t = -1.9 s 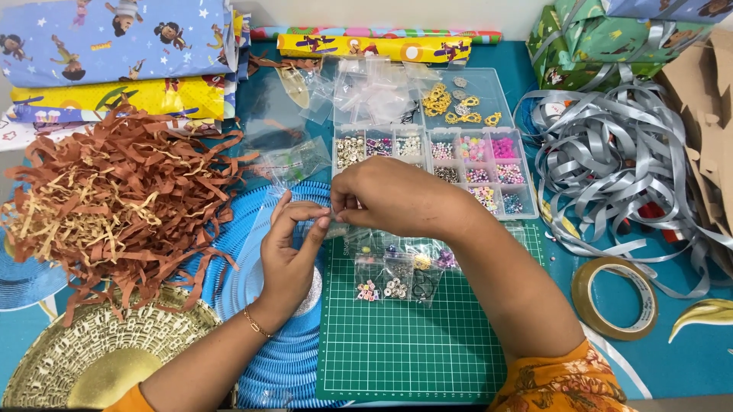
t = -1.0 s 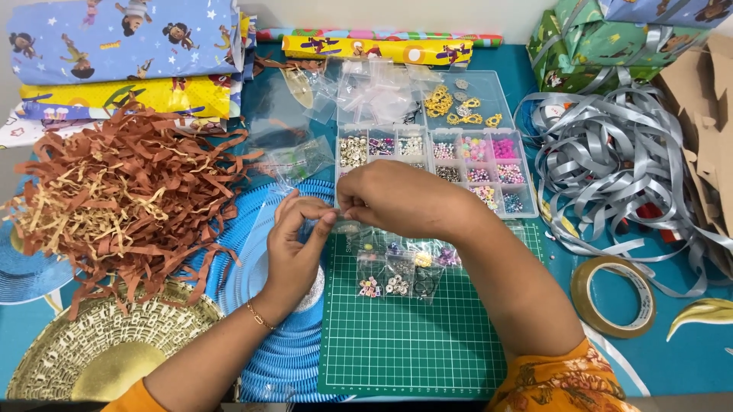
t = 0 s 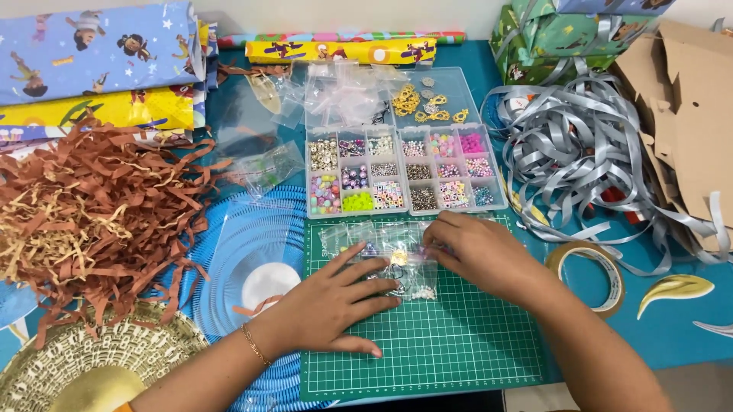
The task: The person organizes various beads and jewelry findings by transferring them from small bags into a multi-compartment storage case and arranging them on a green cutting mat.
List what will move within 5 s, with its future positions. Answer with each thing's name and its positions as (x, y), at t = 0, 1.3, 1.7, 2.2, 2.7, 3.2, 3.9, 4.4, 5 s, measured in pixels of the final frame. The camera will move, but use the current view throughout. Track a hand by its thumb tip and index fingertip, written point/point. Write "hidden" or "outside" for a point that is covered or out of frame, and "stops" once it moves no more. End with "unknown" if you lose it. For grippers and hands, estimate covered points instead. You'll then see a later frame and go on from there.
small clear zip bag for metal findings: hidden hidden hidden (348, 228) (342, 231) (340, 254) (368, 269) (375, 269) (374, 275)
left hand: (383, 357)/(402, 300) (372, 349)/(392, 309) (365, 339)/(383, 303) (328, 269)/(354, 233) (339, 248)/(345, 247) (329, 266)/(344, 260) (367, 289)/(354, 268) (376, 289)/(363, 280) (369, 290)/(357, 292)
right hand: (431, 254)/(429, 245) (366, 78)/(365, 61) (371, 68)/(372, 88) (368, 248)/(359, 236) (381, 238)/(374, 238) (374, 97)/(365, 89) (386, 282)/(379, 277) (375, 290)/(384, 288) (382, 294)/(392, 295)

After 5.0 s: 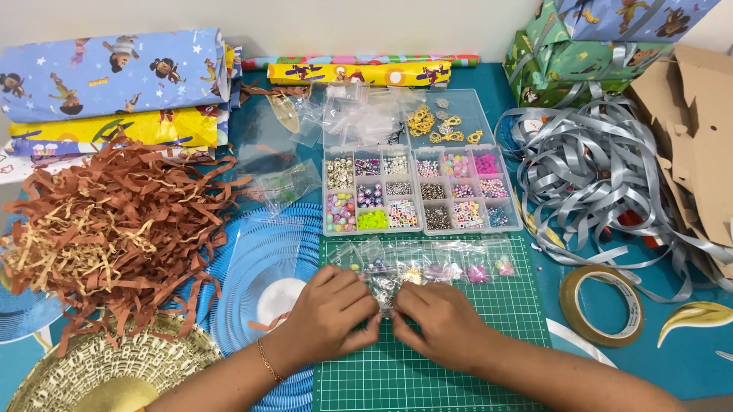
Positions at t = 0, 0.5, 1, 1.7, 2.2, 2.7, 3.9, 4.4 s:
small clear zip bag for metal findings: (385, 295) (383, 301) (346, 261) (331, 261) (337, 254) (338, 258) (337, 254) (348, 272)
left hand: (380, 310)/(368, 312) (392, 315)/(386, 290) (364, 274)/(352, 246) (356, 267)/(345, 242) (352, 261)/(340, 235) (356, 266)/(343, 239) (354, 262)/(340, 237) (350, 258)/(346, 257)
right hand: (393, 314)/(403, 316) (392, 311)/(403, 323) (370, 162)/(374, 159) (389, 178)/(389, 171) (364, 239)/(353, 232) (380, 210)/(372, 205) (348, 261)/(351, 241) (362, 257)/(361, 261)

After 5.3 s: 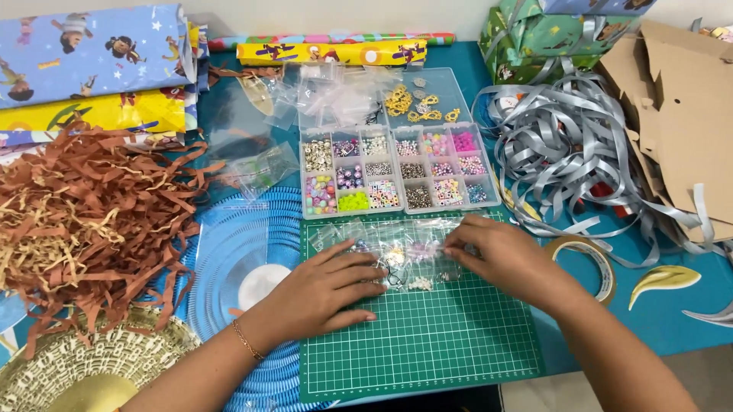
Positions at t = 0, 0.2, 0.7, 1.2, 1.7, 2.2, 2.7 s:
left hand: (376, 319)/(388, 289) (375, 321)/(387, 288) (374, 328)/(390, 287) (371, 329)/(388, 287) (370, 323)/(383, 288) (364, 307)/(376, 281) (357, 281)/(360, 259)
right hand: (449, 252)/(446, 252) (442, 253)/(438, 240) (444, 275)/(441, 257) (438, 276)/(440, 261) (392, 117)/(384, 107) (368, 114)/(360, 98) (369, 99)/(377, 99)

